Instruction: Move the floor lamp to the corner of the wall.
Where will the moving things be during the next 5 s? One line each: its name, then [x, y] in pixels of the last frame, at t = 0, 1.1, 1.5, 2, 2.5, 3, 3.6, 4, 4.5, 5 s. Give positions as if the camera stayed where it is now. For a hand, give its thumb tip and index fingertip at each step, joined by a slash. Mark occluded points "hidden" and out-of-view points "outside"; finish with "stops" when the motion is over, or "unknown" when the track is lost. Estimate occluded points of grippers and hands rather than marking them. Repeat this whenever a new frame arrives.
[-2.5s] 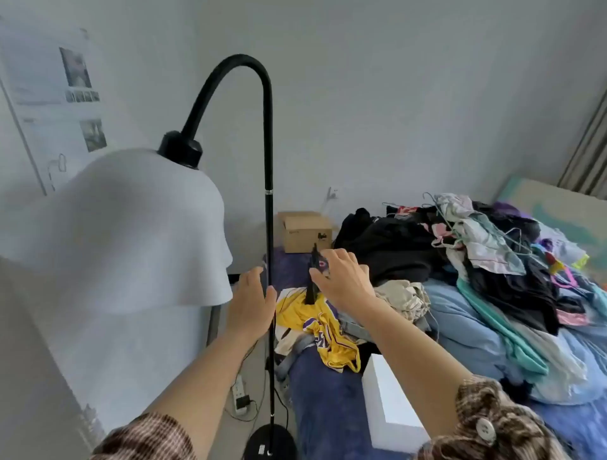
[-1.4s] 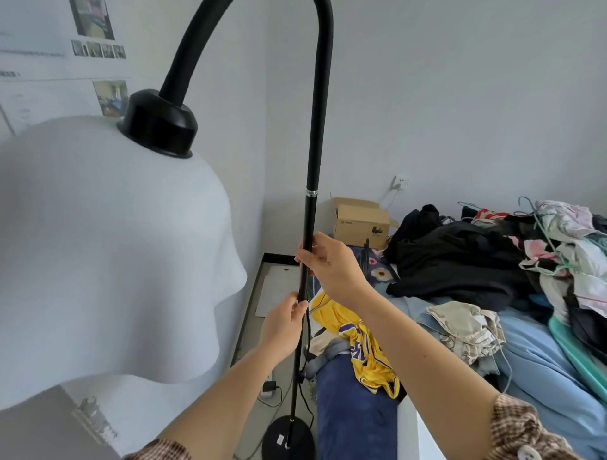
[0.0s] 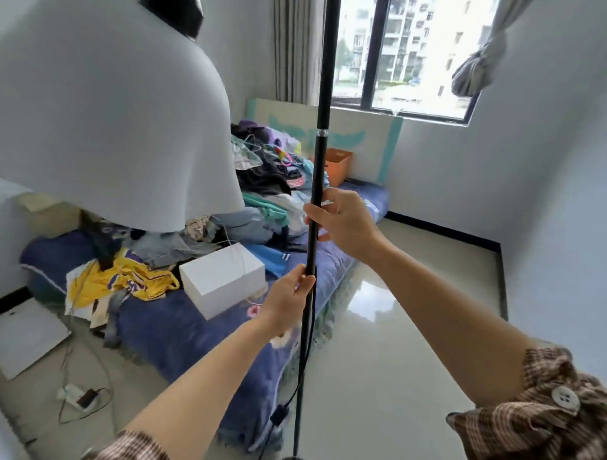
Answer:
black floor lamp with white shade: [321, 156] [534, 109] [540, 106] [533, 97] [530, 99] [537, 106] [550, 105] [559, 106] [564, 108] [555, 108]
black power cord with inline switch: [281, 413] [455, 267] [463, 249] [476, 222] [479, 202] [490, 200] [502, 195] [509, 196] [510, 198] [506, 195]
left hand: [310, 276]/[314, 283] [503, 176]/[504, 181] [511, 159]/[509, 163] [512, 140]/[514, 142] [512, 135]/[513, 137] [521, 137]/[521, 139] [534, 135]/[533, 137] [541, 137]/[542, 138] stops
right hand: [305, 206]/[309, 211] [520, 131]/[519, 134] [526, 123]/[527, 122] [523, 111]/[525, 110] [521, 110]/[522, 112] [530, 114]/[531, 118] [543, 113]/[542, 116] [551, 114]/[550, 117] [554, 115]/[554, 117] [548, 115]/[547, 117]

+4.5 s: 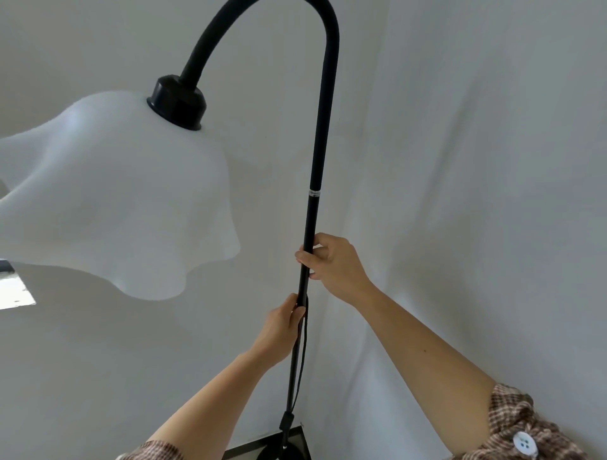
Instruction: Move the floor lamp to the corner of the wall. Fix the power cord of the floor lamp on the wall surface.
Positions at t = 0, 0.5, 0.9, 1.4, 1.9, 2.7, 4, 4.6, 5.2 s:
black floor lamp with white shade: [312, 211] [289, 217] [265, 217] [263, 220] [261, 226] [242, 212] [272, 433] stops
black power cord with inline switch: [286, 420] [273, 420] [267, 430] [266, 440] [270, 422] [371, 426] outside outside outside
left hand: [299, 307]/[299, 315] [293, 314]/[292, 319] [278, 314]/[279, 317] [272, 331]/[277, 318] [275, 310]/[278, 300] [273, 307]/[272, 303] [344, 402]/[343, 407] [343, 445]/[346, 446] outside
right hand: [298, 251]/[300, 252] [279, 257]/[281, 260] [254, 258]/[256, 261] [264, 278]/[263, 268] [282, 349]/[273, 341] [358, 319]/[364, 338] outside outside outside

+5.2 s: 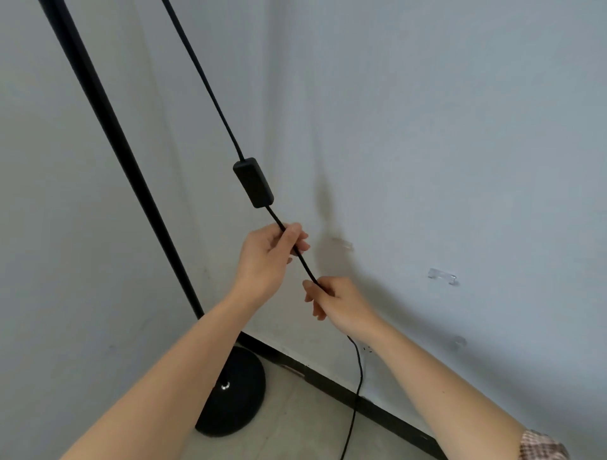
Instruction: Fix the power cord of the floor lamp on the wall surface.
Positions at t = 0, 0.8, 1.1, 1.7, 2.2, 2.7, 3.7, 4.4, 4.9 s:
black power cord with inline switch: [299, 254] [332, 251] [336, 245] [351, 251] [368, 266] [368, 263] [388, 267] stops
left hand: [293, 223]/[305, 234] [311, 245]/[310, 247] [322, 245]/[321, 246] [333, 241]/[333, 243] [332, 240]/[328, 242] [386, 269]/[385, 280] [422, 286]/[425, 289] [423, 279]/[425, 284] [423, 274]/[424, 279]
right hand: [303, 277]/[306, 302] [362, 255]/[368, 274] [370, 245]/[377, 266] [385, 261]/[381, 266] [418, 309]/[415, 326] [424, 307]/[418, 317] [492, 301]/[484, 311] [489, 292]/[491, 304] [483, 313]/[494, 346]

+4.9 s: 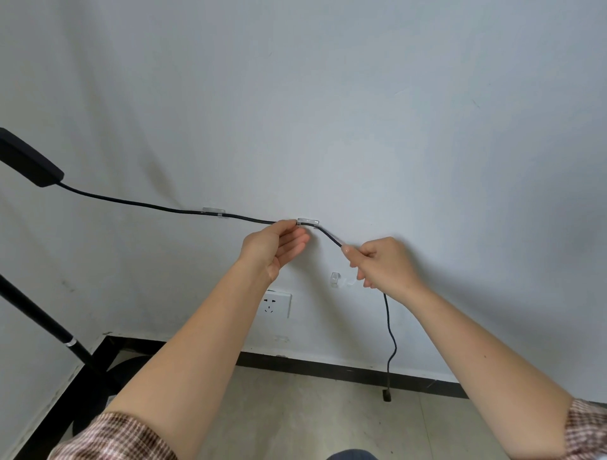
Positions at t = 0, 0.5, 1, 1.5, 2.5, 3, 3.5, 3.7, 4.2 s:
black power cord with inline switch: [266, 222] [276, 220] [280, 220] stops
left hand: [295, 224]/[297, 228] [295, 221]/[297, 226] [335, 246]/[334, 252] [334, 246]/[331, 252] [334, 273]/[334, 279] [337, 270]/[335, 278] [336, 269]/[338, 276] [340, 267]/[340, 276] [312, 237]/[316, 247]
right hand: [345, 245]/[358, 270] [348, 274]/[352, 292] [335, 272]/[339, 290] [343, 306]/[337, 317] [337, 305]/[335, 316] [331, 304]/[330, 311] [321, 328]/[318, 336] [326, 325]/[324, 331] [324, 321]/[320, 325]

